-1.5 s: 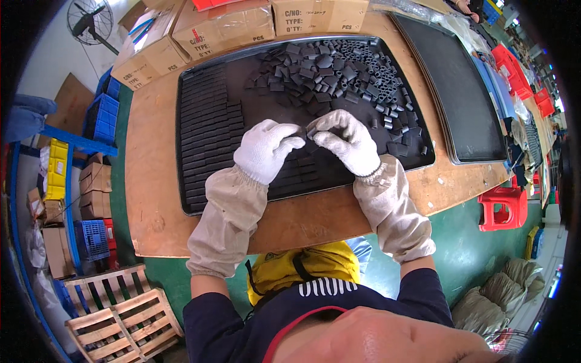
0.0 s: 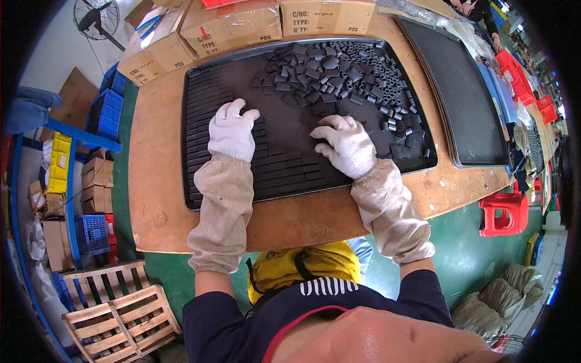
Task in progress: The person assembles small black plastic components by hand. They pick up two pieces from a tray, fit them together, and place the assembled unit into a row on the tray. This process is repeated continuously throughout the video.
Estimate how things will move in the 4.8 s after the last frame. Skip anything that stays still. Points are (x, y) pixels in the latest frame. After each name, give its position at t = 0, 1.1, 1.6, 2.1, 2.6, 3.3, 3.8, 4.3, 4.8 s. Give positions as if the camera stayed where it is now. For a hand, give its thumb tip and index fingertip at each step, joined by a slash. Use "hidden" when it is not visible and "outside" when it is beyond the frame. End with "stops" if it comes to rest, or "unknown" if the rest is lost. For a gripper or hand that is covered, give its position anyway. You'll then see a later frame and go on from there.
flat black plastic sleeve: hidden (306, 137) (301, 133) (304, 135) (305, 134) (256, 112) (240, 106) (241, 102) hidden
left hand: (242, 124)/(257, 112) (308, 147)/(303, 126) (302, 140)/(299, 121) (305, 144)/(302, 130) (305, 145)/(304, 133) (254, 118)/(253, 104) (243, 118)/(254, 104) (293, 137)/(301, 123) (308, 150)/(309, 126)
right hand: (322, 147)/(318, 135) (369, 109)/(367, 94) (368, 117)/(363, 107) (323, 138)/(319, 127) (318, 144)/(321, 131) (314, 147)/(312, 132) (326, 133)/(321, 122) (326, 141)/(317, 126) (333, 125)/(338, 110)

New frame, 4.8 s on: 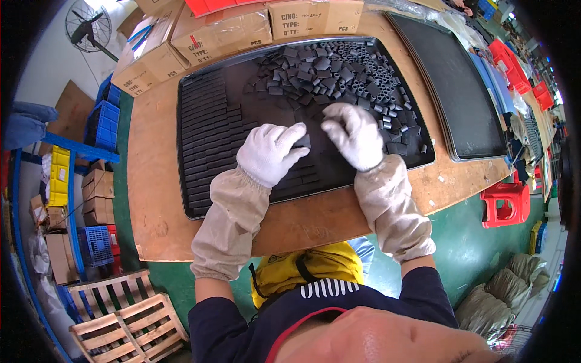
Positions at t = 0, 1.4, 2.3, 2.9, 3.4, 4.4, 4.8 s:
flat black plastic sleeve: (302, 141) (297, 136) (231, 103) hidden hidden hidden hidden
bunch of flat black plastic pieces: hidden hidden hidden hidden hidden (300, 103) (302, 115)
left hand: (304, 153)/(303, 129) (296, 145)/(295, 128) (228, 109)/(227, 99) (278, 99)/(269, 69) (285, 73)/(287, 60) (285, 87)/(314, 95) (289, 90)/(310, 97)
right hand: (326, 126)/(331, 111) (312, 142)/(315, 130) (310, 137)/(309, 129) (304, 142)/(302, 135) (304, 142)/(301, 137) (319, 129)/(317, 106) (382, 97)/(384, 88)

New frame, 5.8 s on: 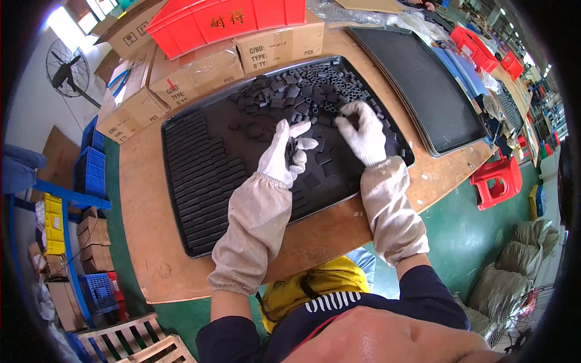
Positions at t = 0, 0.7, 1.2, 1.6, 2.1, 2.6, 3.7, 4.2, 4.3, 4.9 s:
bunch of flat black plastic pieces: (291, 150) hidden hidden hidden (258, 146) (283, 144) hidden hidden hidden hidden
left hand: (280, 121)/(306, 126) (304, 137)/(310, 137) (310, 139)/(308, 137) (309, 139)/(307, 137) (261, 123)/(264, 109) (271, 116)/(302, 128) (305, 138)/(305, 140) (308, 139)/(307, 141) (307, 138)/(306, 140) (307, 139)/(305, 136)
right hand: (340, 122)/(344, 109) (321, 135)/(320, 130) (323, 133)/(323, 127) (316, 140)/(316, 132) (303, 170)/(298, 162) (315, 144)/(312, 138) (346, 123)/(343, 115) (344, 126)/(343, 114) (344, 121)/(346, 112) (320, 137)/(314, 127)

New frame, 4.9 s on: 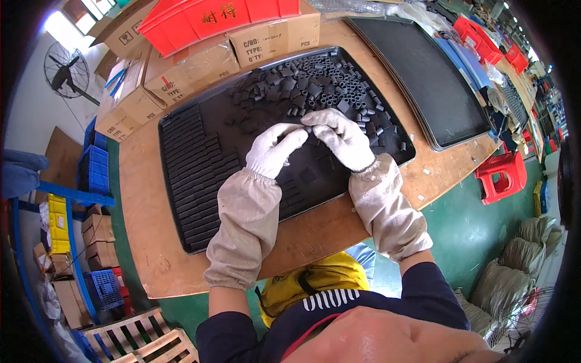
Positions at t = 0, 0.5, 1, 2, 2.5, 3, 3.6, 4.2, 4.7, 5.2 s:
bunch of flat black plastic pieces: hidden hidden (231, 135) (258, 142) (267, 153) hidden hidden hidden hidden (259, 141)
small black plastic tube: hidden hidden hidden hidden (293, 113) (299, 126) (300, 128) hidden hidden hidden
left hand: (302, 133)/(301, 130) (301, 133)/(300, 131) (227, 115)/(230, 108) (259, 117)/(262, 107) (280, 129)/(285, 120) (299, 135)/(294, 129) (299, 139)/(294, 132) (293, 134)/(292, 130) (211, 125)/(206, 120) (248, 112)/(278, 111)
right hand: (316, 130)/(309, 120) (305, 140)/(305, 127) (283, 172)/(273, 168) (364, 100)/(365, 94) (310, 118)/(304, 108) (306, 129)/(300, 119) (308, 119)/(306, 114) (299, 133)/(298, 122) (302, 122)/(301, 111) (301, 125)/(299, 113)

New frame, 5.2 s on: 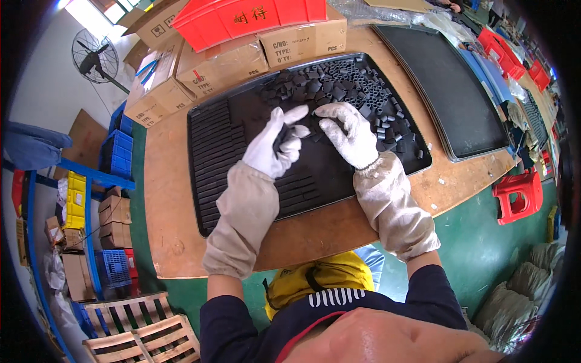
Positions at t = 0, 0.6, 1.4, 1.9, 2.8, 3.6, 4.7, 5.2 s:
left hand: (273, 109)/(301, 111) (301, 130)/(312, 132) (310, 138)/(312, 132) (310, 137)/(313, 132) (299, 133)/(301, 126) (232, 121)/(239, 114) (303, 125)/(319, 127) (310, 130)/(315, 129)
right hand: (322, 125)/(320, 114) (319, 134)/(320, 126) (379, 109)/(382, 103) (336, 120)/(334, 116) (317, 135)/(318, 125) (322, 128)/(322, 122) (319, 134)/(319, 124) (345, 113)/(346, 105)

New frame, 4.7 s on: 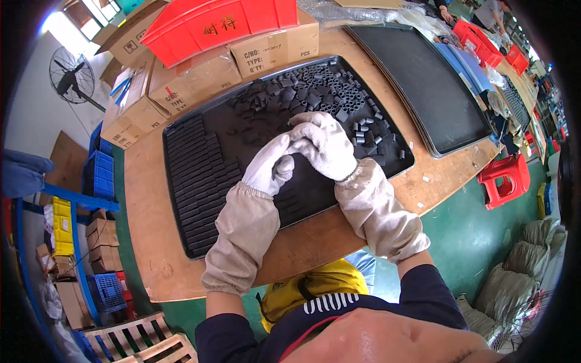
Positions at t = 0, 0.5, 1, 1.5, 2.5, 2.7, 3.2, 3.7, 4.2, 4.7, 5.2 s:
bunch of flat black plastic pieces: hidden hidden hidden hidden (237, 151) (238, 151) (213, 154) (220, 150) (243, 153) (258, 149) (275, 144)
left hand: (280, 136)/(296, 137) (287, 141)/(292, 139) (288, 142)/(296, 137) (295, 145)/(291, 138) (222, 127)/(242, 121) (220, 127)/(242, 120) (185, 136)/(209, 120) (195, 131)/(219, 117) (218, 127)/(250, 120) (265, 128)/(297, 131) (284, 142)/(288, 138)
right hand: (297, 144)/(296, 135) (322, 120)/(322, 112) (355, 113)/(355, 105) (308, 134)/(307, 128) (287, 168)/(281, 158) (284, 179)/(273, 172) (274, 190)/(268, 179) (266, 200)/(255, 178) (277, 169)/(275, 157) (286, 155)/(284, 143) (295, 147)/(294, 138)

